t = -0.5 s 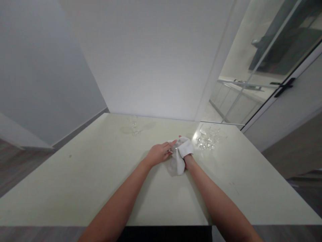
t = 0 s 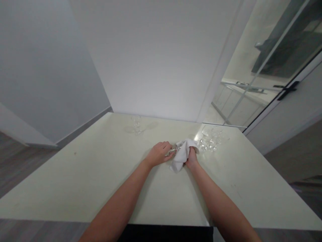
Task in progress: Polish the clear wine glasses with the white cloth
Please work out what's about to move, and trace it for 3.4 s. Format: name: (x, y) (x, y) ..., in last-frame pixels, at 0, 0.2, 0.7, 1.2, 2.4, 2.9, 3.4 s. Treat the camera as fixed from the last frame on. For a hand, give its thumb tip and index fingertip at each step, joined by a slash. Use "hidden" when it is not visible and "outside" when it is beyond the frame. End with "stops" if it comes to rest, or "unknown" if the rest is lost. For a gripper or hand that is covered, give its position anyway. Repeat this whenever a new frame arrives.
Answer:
left hand: (173, 153)/(171, 150) (171, 149)/(167, 149) (170, 150)/(167, 146) (171, 145)/(170, 147) (173, 151)/(172, 146) (172, 147)/(168, 145) (172, 147)/(169, 145)
right hand: (188, 143)/(185, 144) (182, 145)/(182, 144) (180, 146)/(181, 144) (181, 147)/(182, 145) (184, 145)/(183, 142) (177, 148)/(180, 143) unknown

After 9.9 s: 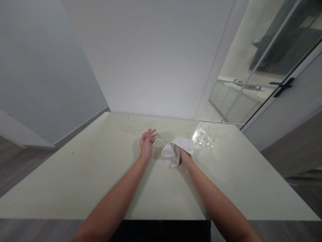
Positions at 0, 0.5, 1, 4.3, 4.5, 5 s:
white cloth: (173, 159) (173, 158) (175, 157) (179, 151) (177, 151) (177, 155)
clear wine glass: (161, 137) (170, 147) (169, 148) hidden hidden (168, 150)
left hand: (149, 132)/(151, 131) (172, 151)/(168, 137) (171, 154)/(169, 140) (175, 151)/(177, 152) (176, 154)/(177, 151) (171, 158)/(169, 157)

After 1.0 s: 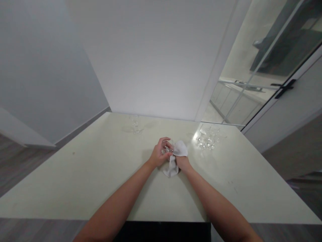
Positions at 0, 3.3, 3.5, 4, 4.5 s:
white cloth: (175, 158) (179, 152) (178, 152) (178, 155) (179, 159)
left hand: (172, 155)/(169, 140) (175, 152)/(178, 153) (176, 155)/(178, 152) (171, 159)/(169, 158) (172, 160)/(167, 157)
right hand: (172, 149)/(171, 146) (181, 149)/(176, 147) (178, 149)/(178, 147) (179, 149)/(175, 150) (176, 158)/(178, 155)

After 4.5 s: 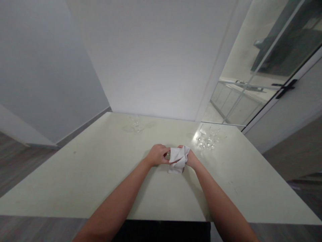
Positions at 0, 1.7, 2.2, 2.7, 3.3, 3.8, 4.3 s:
white cloth: (179, 159) (177, 154) (170, 155) (167, 159) (164, 163) stops
clear wine glass: (169, 155) (167, 152) (157, 128) (214, 149) (216, 148) (215, 152) (218, 151)
left hand: (172, 160)/(167, 156) (171, 156)/(165, 153) (161, 133)/(161, 132) (216, 161)/(218, 159) (214, 160)/(215, 156) (220, 173)/(215, 163) (224, 174)/(218, 160)
right hand: (176, 158)/(178, 154) (177, 151)/(173, 148) (173, 155)/(170, 150) unknown

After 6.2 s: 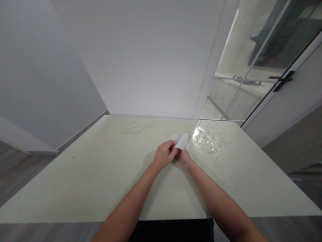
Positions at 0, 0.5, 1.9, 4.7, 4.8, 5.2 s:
white cloth: (180, 143) (182, 152) hidden (183, 152) stops
clear wine glass: (133, 125) (133, 125) (173, 154) (177, 152) stops
left hand: (178, 150)/(179, 148) (178, 149)/(180, 145) (173, 145)/(174, 151) (179, 153)/(175, 152) (179, 152)/(177, 154) (178, 149)/(178, 154)
right hand: (174, 146)/(168, 148) (186, 138)/(174, 147) unknown

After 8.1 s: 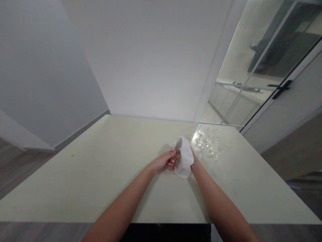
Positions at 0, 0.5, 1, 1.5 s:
left hand: (177, 151)/(176, 160) (176, 151)/(177, 160) (175, 154)/(176, 164) (176, 160)/(170, 154)

